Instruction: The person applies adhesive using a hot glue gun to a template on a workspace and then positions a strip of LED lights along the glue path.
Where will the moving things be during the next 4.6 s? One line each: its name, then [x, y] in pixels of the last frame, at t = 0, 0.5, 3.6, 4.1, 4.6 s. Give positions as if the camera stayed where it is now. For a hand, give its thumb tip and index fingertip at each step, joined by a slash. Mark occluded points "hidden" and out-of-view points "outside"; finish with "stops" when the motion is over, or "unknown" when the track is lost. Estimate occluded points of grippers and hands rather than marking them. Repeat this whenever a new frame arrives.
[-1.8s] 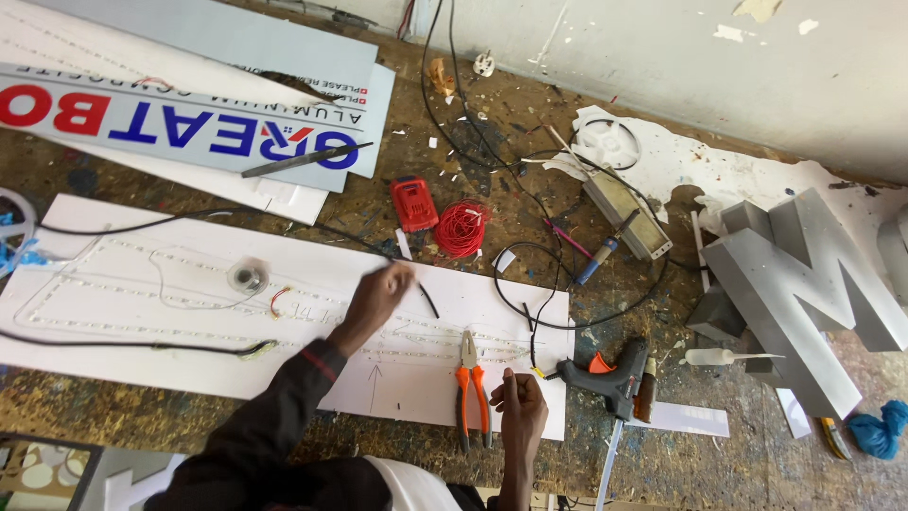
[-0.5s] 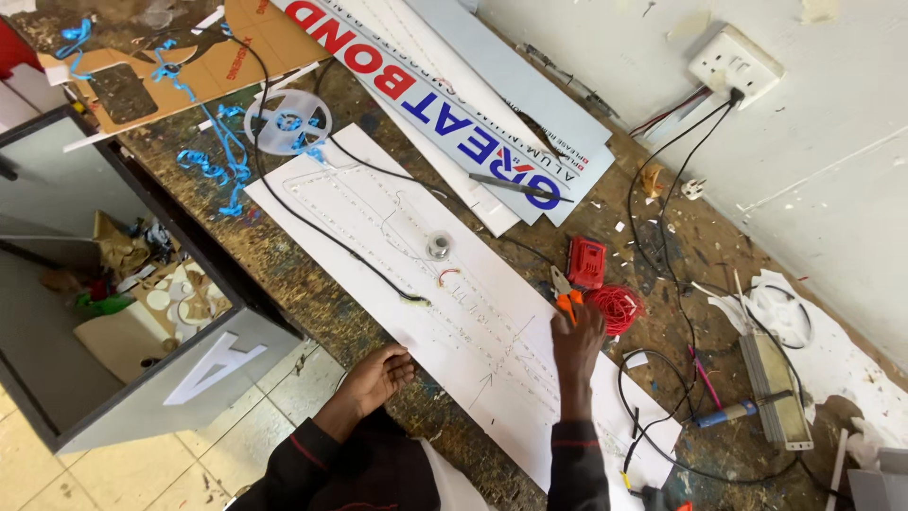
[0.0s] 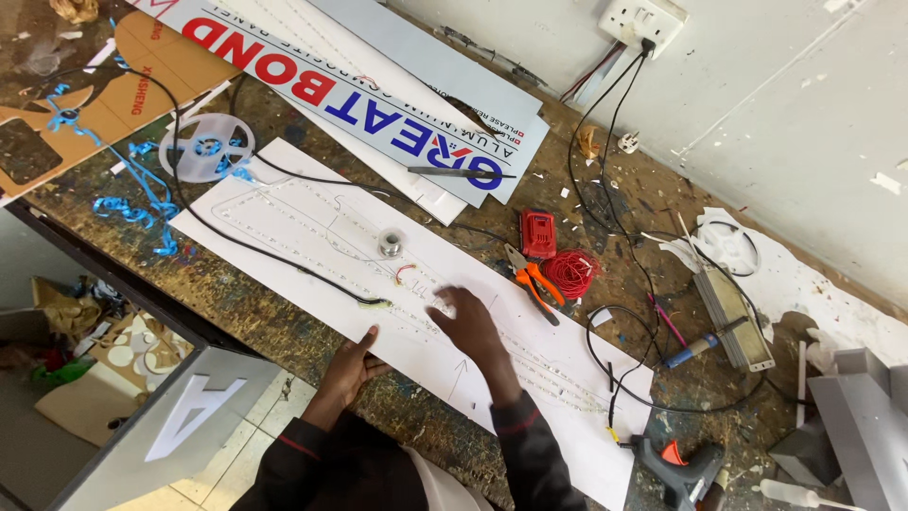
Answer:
small solder wire spool: [390, 244] [411, 237] hidden hidden [470, 229]
white LED panel with attached black lead: [404, 315] [404, 315] [475, 316] [341, 174] [110, 30]
left hand: [377, 327]/[380, 338] [360, 347]/[355, 358] [191, 210]/[212, 226] [133, 46]/[121, 48] outside
right hand: [428, 308]/[435, 291] [401, 238]/[406, 242] unknown

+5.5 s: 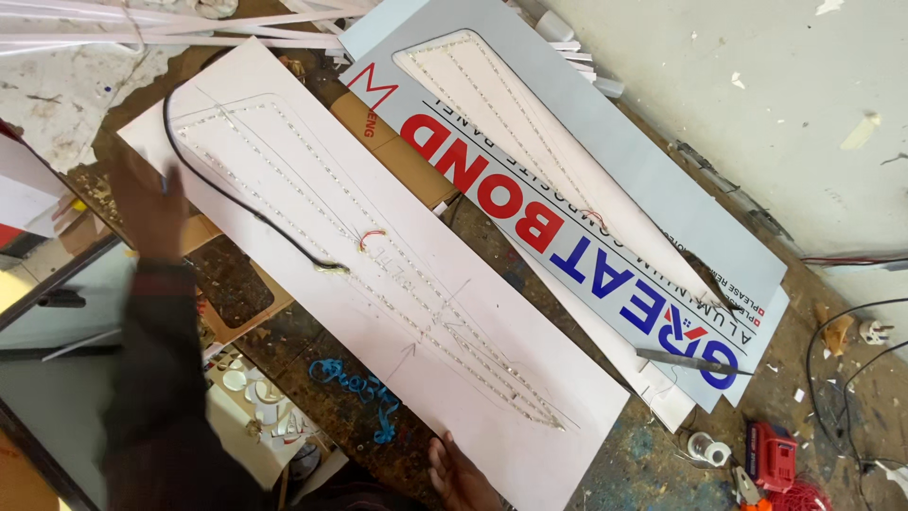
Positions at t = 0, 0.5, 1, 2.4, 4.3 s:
white LED panel with attached black lead: [376, 270] [302, 230] stops
white LED panel with end crosspiece: [546, 206] [546, 206] [546, 206] [558, 234] [527, 449]
GREAT BOND cut-out sheet: [560, 206] [560, 206] [560, 206] [587, 167] [558, 183]
left hand: [173, 164]/[152, 160] [356, 344]/[353, 349] [281, 299]/[280, 294] [527, 235]/[509, 243] [460, 476]/[464, 426]
right hand: [450, 434]/[441, 431] [377, 375]/[360, 381] [640, 400]/[642, 392] [741, 325]/[723, 316] outside

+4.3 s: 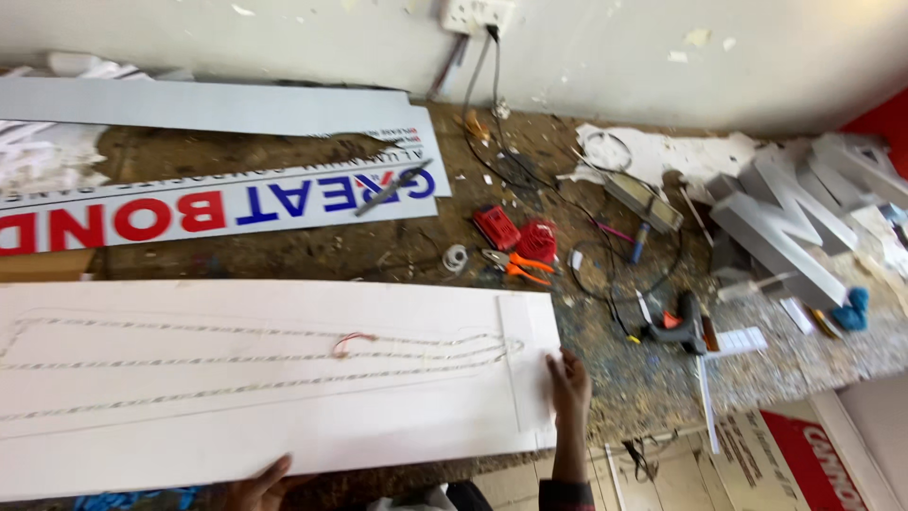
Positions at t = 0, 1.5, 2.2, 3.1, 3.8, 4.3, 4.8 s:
orange-handled pliers: [516, 264] [516, 264] [516, 264] [516, 264] [538, 289] [569, 332] [664, 316]
small solder wire spool: [455, 258] [455, 258] [455, 258] [440, 235] [399, 202] stops
white LED panel with end crosspiece: [255, 380] [395, 384] [396, 396] stops
loose black cable: [355, 273] [355, 273] [355, 273] [355, 273] [376, 285] [422, 327] [458, 341]
left hand: [304, 455]/[281, 418] [460, 388]/[451, 402] [455, 284]/[449, 279] [451, 233]/[438, 231] [491, 273]/[492, 270] [546, 337]/[545, 332] [420, 339]/[437, 323]
right hand: [549, 355]/[561, 348] [559, 372]/[578, 341] [570, 352]/[579, 335] [582, 348]/[579, 333] [544, 301]/[568, 306] [577, 329]/[552, 324] [679, 321]/[646, 316]

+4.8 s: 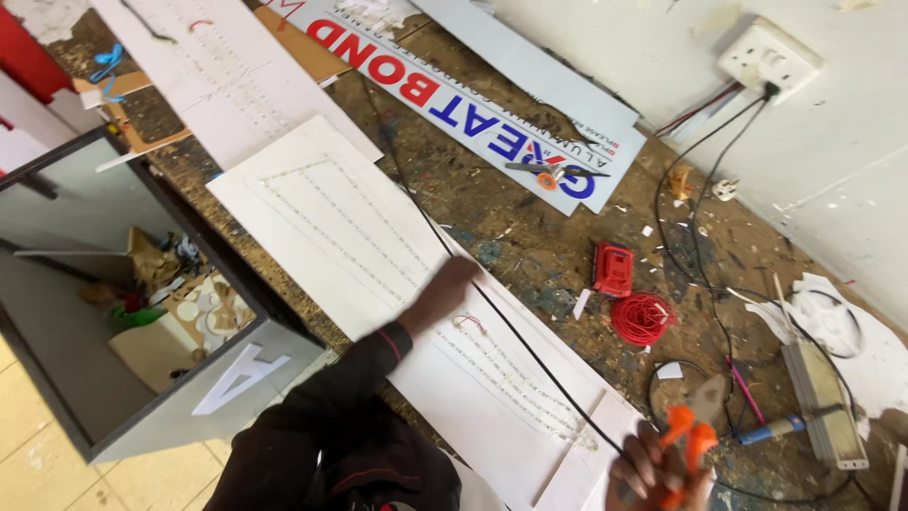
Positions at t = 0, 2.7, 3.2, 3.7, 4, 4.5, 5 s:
orange-handled pliers: [684, 443] [708, 335] [527, 216] [511, 213] stops
loose black cable: [475, 287] [538, 257] [488, 243] [535, 259] stops
clear reel of LED strip: hidden [461, 211] [464, 229] [463, 235] [464, 237] [462, 217] [446, 223]
left hand: [460, 281]/[483, 282] [425, 274]/[434, 253] unknown
right hand: [700, 472]/[667, 437] [658, 313]/[667, 311] [514, 238]/[539, 207] [522, 319]/[523, 325] [567, 305]/[558, 308] [516, 315]/[509, 326] [502, 316]/[503, 312]

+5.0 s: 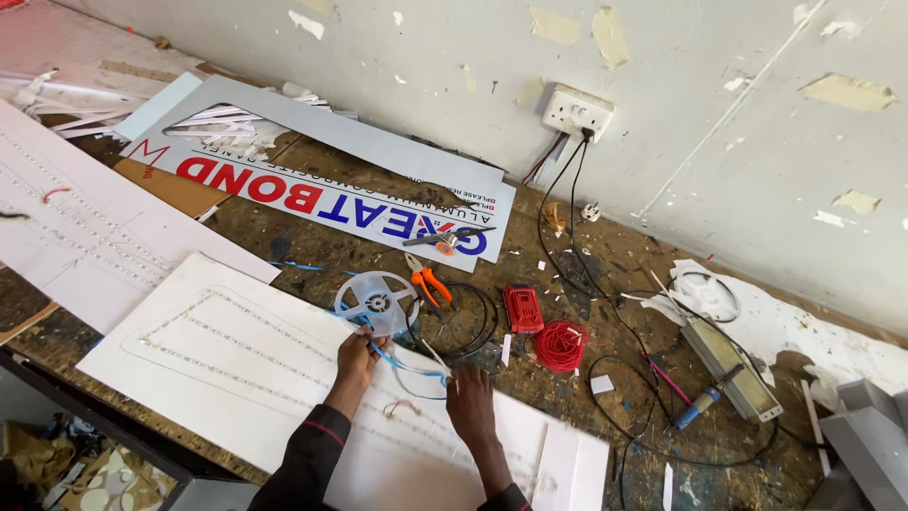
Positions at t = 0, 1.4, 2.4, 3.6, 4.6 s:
clear reel of LED strip: [376, 304] [370, 352] [357, 384] [377, 443] [374, 476]
left hand: [370, 332]/[371, 329] [355, 383]/[351, 388] [334, 393]/[324, 417] outside [547, 475]/[550, 473]
right hand: [451, 380]/[452, 375] outside/[581, 510] outside outside [571, 492]/[569, 489]

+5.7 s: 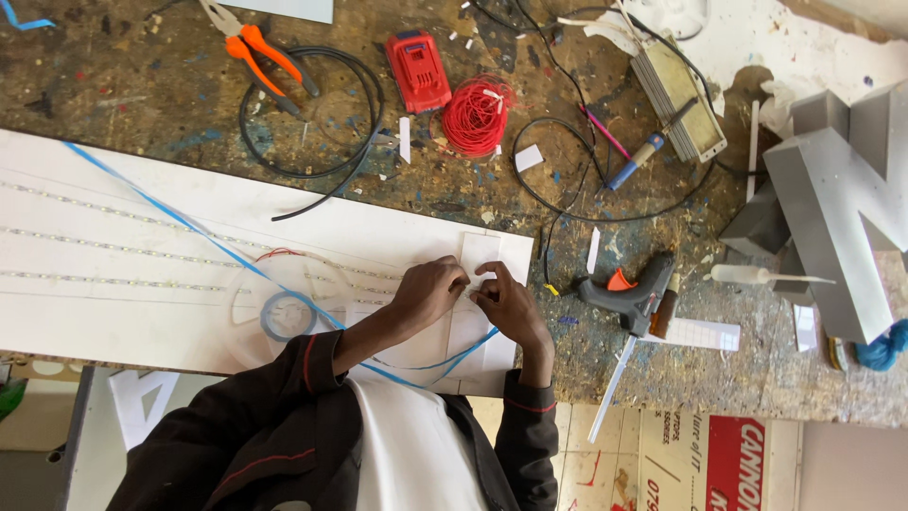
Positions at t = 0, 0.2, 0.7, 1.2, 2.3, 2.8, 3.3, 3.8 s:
left hand: [460, 286]/[461, 285] [460, 286]/[461, 285] [465, 288]/[464, 285] [465, 287]/[464, 285] [459, 296]/[467, 292] [457, 292]/[477, 288] [459, 292]/[478, 299] [456, 296]/[478, 300]
right hand: [477, 297]/[477, 274] [476, 298]/[477, 276] [475, 297]/[477, 277] [476, 297]/[478, 276] [496, 299]/[500, 305] [494, 291]/[503, 297] [504, 297]/[515, 299] [499, 294]/[512, 301]

